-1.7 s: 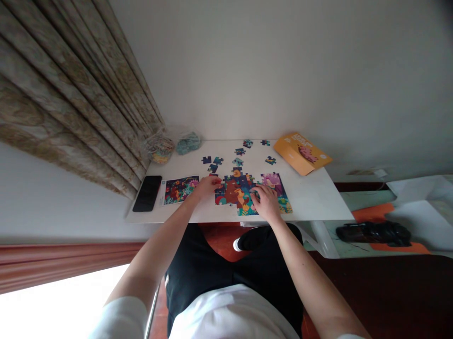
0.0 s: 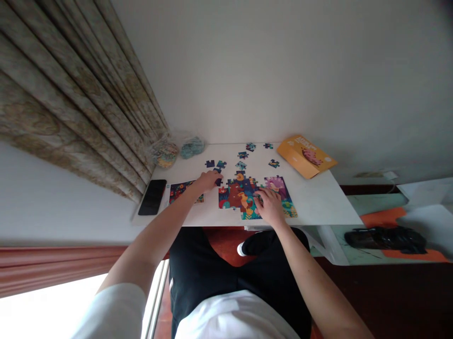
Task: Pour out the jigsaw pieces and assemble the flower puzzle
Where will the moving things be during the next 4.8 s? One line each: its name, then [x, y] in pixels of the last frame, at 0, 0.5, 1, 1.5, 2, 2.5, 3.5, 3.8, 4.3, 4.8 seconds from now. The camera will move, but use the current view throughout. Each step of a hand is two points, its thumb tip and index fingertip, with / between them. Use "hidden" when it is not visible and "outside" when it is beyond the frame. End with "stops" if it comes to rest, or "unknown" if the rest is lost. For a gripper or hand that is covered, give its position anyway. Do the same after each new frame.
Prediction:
teal multicolored jigsaw piece: [274, 164] [274, 164] [274, 164] [274, 164] [274, 164] [274, 164] [274, 164] [274, 164] [272, 162] [268, 174]
right hand: [255, 197]/[254, 195] [255, 197]/[254, 195] [255, 197]/[254, 195] [255, 197]/[254, 195] [255, 198]/[253, 194] [255, 198]/[253, 193] [273, 194]/[274, 184] [274, 183]/[276, 178] [269, 166]/[269, 156] [266, 173]/[268, 169]

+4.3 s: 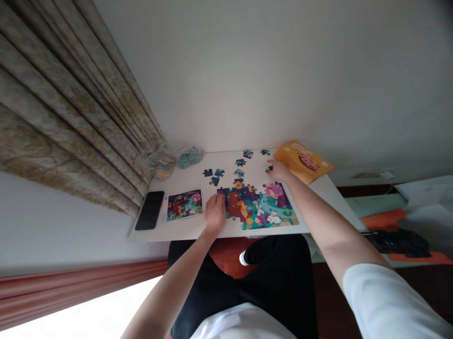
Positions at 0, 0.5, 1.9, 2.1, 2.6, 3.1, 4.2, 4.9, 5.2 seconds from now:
teal multicolored jigsaw piece: [270, 169] [267, 181] [271, 187] [270, 189] [270, 188] [274, 184] [261, 174] stops
left hand: [222, 200]/[226, 198] [217, 197]/[221, 196] [215, 199]/[216, 198] [216, 199]/[217, 198] [242, 217]/[242, 206] [243, 216]/[243, 203] [240, 214]/[243, 204] stops
right hand: [267, 172]/[267, 162] [265, 181]/[267, 176] [273, 191]/[278, 187] [269, 193]/[274, 188] [272, 192]/[276, 186] [275, 189]/[276, 182] [261, 174]/[260, 170] [280, 172]/[279, 170] [278, 178]/[276, 177]

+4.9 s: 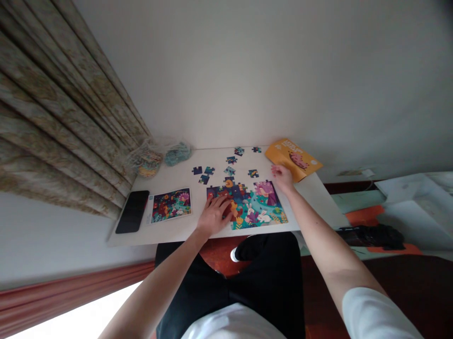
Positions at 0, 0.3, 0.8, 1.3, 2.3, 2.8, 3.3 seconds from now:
dark blue and teal jigsaw piece: [231, 160] [231, 160] [231, 160] [231, 160] [262, 169] [266, 180] [267, 178]
right hand: [271, 170]/[270, 168] [269, 177]/[267, 176] [257, 193]/[257, 184] [235, 166]/[230, 160] [259, 175]/[260, 168] [267, 184]/[270, 179] [268, 181]/[270, 179]

